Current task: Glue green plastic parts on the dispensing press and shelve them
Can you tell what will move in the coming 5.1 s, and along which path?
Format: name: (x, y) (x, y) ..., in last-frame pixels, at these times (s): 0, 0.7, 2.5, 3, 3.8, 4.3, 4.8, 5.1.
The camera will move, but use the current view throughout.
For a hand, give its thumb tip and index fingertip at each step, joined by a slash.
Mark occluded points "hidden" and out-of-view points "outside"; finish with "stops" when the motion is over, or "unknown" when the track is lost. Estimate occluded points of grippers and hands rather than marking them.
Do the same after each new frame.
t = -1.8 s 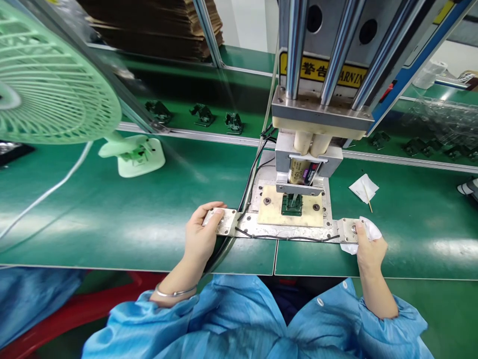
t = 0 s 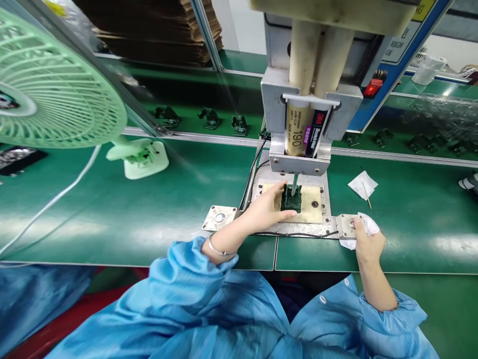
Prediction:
green plastic part: (291, 198) (284, 260) hidden hidden hidden hidden hidden hidden
green plastic part: (240, 125) (240, 125) hidden hidden (252, 228) (289, 201) stops
white wiping cloth: (367, 225) (368, 225) (358, 231) (358, 228) (363, 226) stops
left hand: (296, 214)/(288, 182) (284, 250)/(287, 241) unknown
right hand: (355, 218)/(356, 216) (357, 217)/(358, 217) (351, 224)/(348, 226) (352, 222)/(348, 222) (358, 219)/(353, 220) stops

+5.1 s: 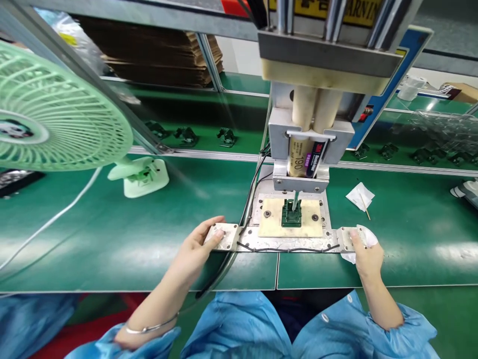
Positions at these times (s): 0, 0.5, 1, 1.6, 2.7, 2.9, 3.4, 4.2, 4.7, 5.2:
left hand: (226, 228)/(223, 220) (225, 224)/(225, 221) (224, 224)/(224, 221) (225, 224)/(224, 221) (224, 224)/(224, 221) (224, 224)/(224, 221) (224, 224)/(224, 221) (224, 224)/(224, 221) (253, 232)/(244, 214) (290, 221)/(292, 202)

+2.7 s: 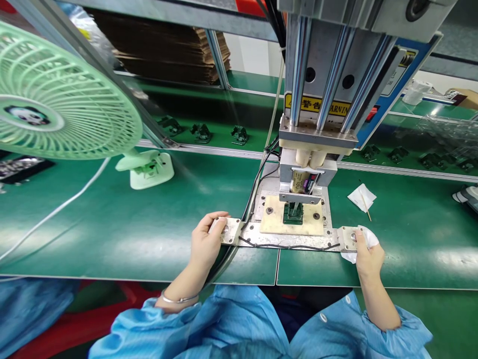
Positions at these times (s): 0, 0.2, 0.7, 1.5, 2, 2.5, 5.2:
green plastic part: (293, 213) (293, 213) (293, 213) (293, 213) (293, 213) (294, 218) outside
white wiping cloth: (368, 237) (368, 238) (368, 237) (369, 237) (368, 237) (368, 237) outside
left hand: (226, 218)/(226, 216) (227, 218)/(226, 216) (227, 218)/(227, 216) (227, 218)/(226, 216) (255, 227)/(246, 209) (291, 218)/(294, 199) outside/(325, 329)
right hand: (357, 231)/(356, 230) (357, 231)/(357, 230) (357, 231)/(356, 230) (357, 231)/(356, 230) (357, 231)/(356, 231) (357, 232)/(355, 231) outside

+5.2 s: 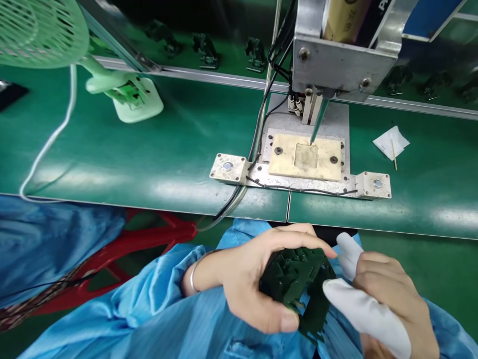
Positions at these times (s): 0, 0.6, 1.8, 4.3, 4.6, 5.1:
green plastic part: (299, 287) (297, 279) (311, 249) hidden hidden hidden
green plastic part: (255, 54) (255, 54) (255, 54) hidden (272, 181) (306, 149)
white wiping cloth: (362, 307) (338, 290) hidden (392, 193) (394, 191) (395, 191)
left hand: (303, 336)/(342, 262) (295, 312)/(334, 256) (308, 299)/(301, 221) unknown
right hand: (340, 288)/(342, 315) (313, 339)/(330, 303) unknown

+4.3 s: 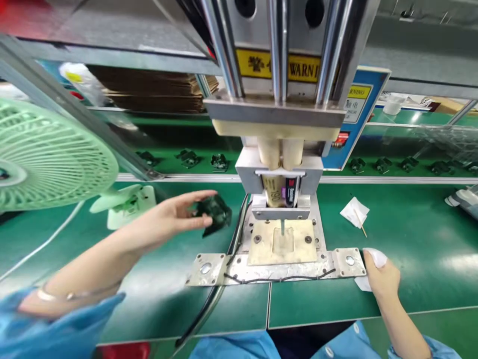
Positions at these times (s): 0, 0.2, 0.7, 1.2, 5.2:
green plastic part: hidden (249, 289) (285, 236) stops
right hand: (365, 250)/(365, 256) (366, 250)/(367, 255) (367, 249)/(367, 252) (368, 249)/(368, 251) (358, 251)/(356, 246)

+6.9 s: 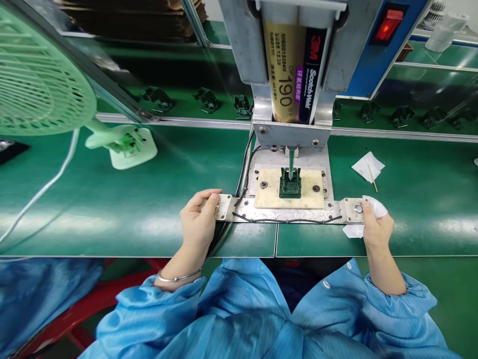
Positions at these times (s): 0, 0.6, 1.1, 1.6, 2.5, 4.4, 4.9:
green plastic part: (290, 183) (290, 183) (287, 192) (294, 215) (324, 358) hidden hidden
white wiping cloth: (376, 207) (374, 209) (372, 208) (375, 208) (375, 318) hidden (375, 234)
right hand: (364, 203)/(362, 200) (362, 203)/(360, 202) (361, 203)/(358, 201) (366, 203)/(364, 201) (333, 343)/(339, 293) unknown

